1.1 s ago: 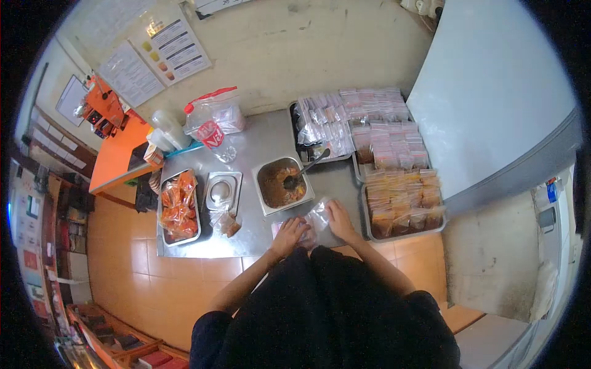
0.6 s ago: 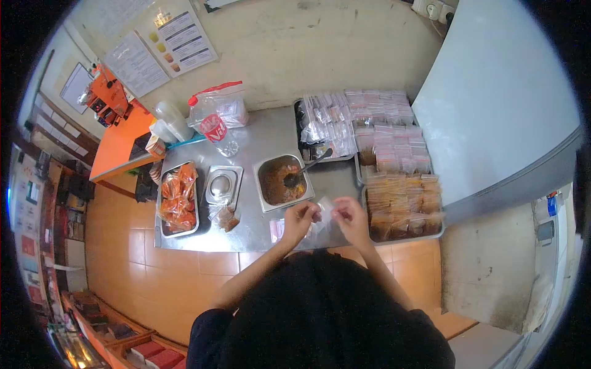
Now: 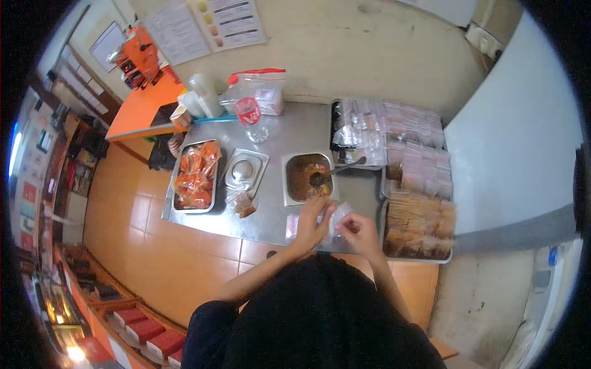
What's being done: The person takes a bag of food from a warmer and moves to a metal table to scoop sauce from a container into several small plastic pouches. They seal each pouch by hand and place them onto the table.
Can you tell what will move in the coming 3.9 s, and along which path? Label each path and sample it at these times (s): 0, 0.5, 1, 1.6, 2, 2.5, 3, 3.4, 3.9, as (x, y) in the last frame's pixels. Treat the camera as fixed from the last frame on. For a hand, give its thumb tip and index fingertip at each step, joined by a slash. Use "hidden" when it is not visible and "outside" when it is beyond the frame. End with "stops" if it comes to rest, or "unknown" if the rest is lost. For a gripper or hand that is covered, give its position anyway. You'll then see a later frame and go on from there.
crumpled clear plastic wrapper: (330, 224) (319, 226) (294, 196) (278, 199) (270, 195) (286, 198) (297, 124) (323, 127) (323, 127)
left hand: (333, 207)/(330, 206) (313, 227)/(312, 226) (280, 200)/(276, 191) (255, 196)/(259, 188) (249, 192)/(250, 190) (267, 196)/(269, 182) (289, 118)/(284, 118) (305, 125)/(305, 124) (282, 155)/(283, 155)
right hand: (338, 227)/(340, 227) (319, 229)/(319, 225) (293, 195)/(290, 190) (272, 193)/(273, 196) (266, 184)/(271, 180) (281, 190)/(291, 172) (373, 165)/(378, 165) (360, 130)/(362, 122) (357, 203)/(361, 203)

